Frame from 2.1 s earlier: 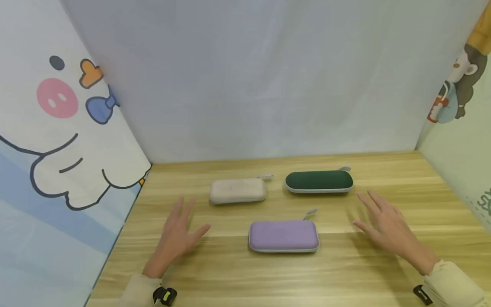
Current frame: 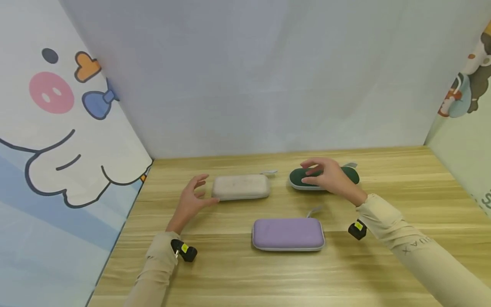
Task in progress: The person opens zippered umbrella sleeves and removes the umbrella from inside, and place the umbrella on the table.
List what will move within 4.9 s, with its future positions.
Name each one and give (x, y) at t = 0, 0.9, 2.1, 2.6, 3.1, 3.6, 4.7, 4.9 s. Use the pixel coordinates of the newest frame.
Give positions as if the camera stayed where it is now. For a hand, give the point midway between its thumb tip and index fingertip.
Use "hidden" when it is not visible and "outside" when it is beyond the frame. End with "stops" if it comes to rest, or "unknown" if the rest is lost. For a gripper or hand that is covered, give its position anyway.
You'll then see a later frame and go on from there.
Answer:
right hand: (295, 172) (270, 172) (261, 172) (260, 173) (260, 173) (262, 172) (268, 175) (271, 174)

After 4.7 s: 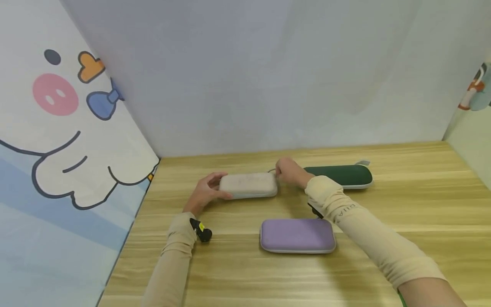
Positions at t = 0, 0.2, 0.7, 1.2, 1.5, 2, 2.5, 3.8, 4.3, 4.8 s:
right hand: (276, 175) (279, 175) (276, 179) (278, 181) (279, 183) (279, 186) (277, 190) (269, 198) (266, 198) (260, 198)

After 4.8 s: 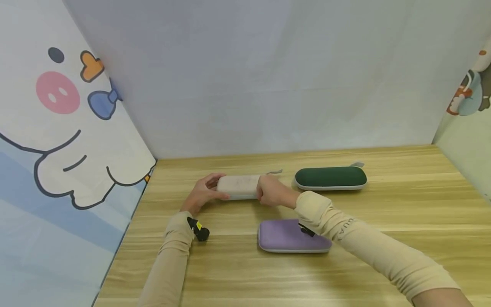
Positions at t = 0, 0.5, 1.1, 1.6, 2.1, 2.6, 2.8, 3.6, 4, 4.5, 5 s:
right hand: (259, 197) (254, 197) (249, 197) (245, 198) (240, 198) (237, 198) (235, 198) (230, 196) (230, 197) (235, 196) (241, 196)

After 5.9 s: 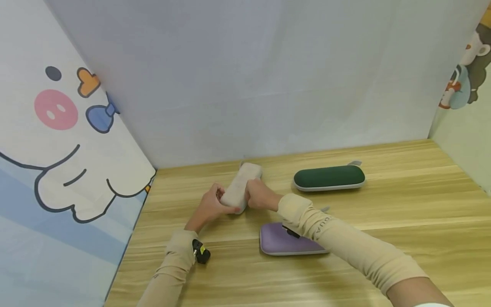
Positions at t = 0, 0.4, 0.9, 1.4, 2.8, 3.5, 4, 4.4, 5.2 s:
left hand: (230, 199) (231, 199) (233, 199) (236, 199) (240, 198) (233, 192) (240, 192) (242, 194) (246, 194)
right hand: (251, 199) (252, 198) (254, 198) (256, 198) (260, 201) (258, 196) (259, 196) (262, 195) (268, 195)

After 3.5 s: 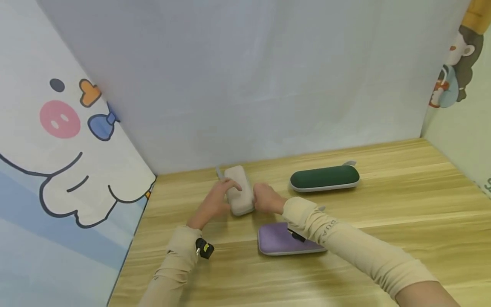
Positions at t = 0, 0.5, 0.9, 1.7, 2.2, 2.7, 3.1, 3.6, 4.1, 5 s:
left hand: (231, 195) (238, 195) (240, 197) (244, 197) (246, 196) (247, 196) stops
right hand: (256, 198) (256, 198) (259, 197) (265, 197) (267, 197) stops

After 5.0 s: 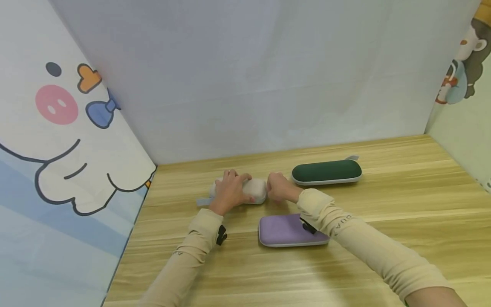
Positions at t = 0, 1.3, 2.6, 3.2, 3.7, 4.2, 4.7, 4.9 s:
left hand: (250, 186) (249, 186) (221, 188) stops
right hand: (270, 192) (268, 197) (268, 198) (266, 199) (264, 197) (263, 198) (259, 199) (258, 200)

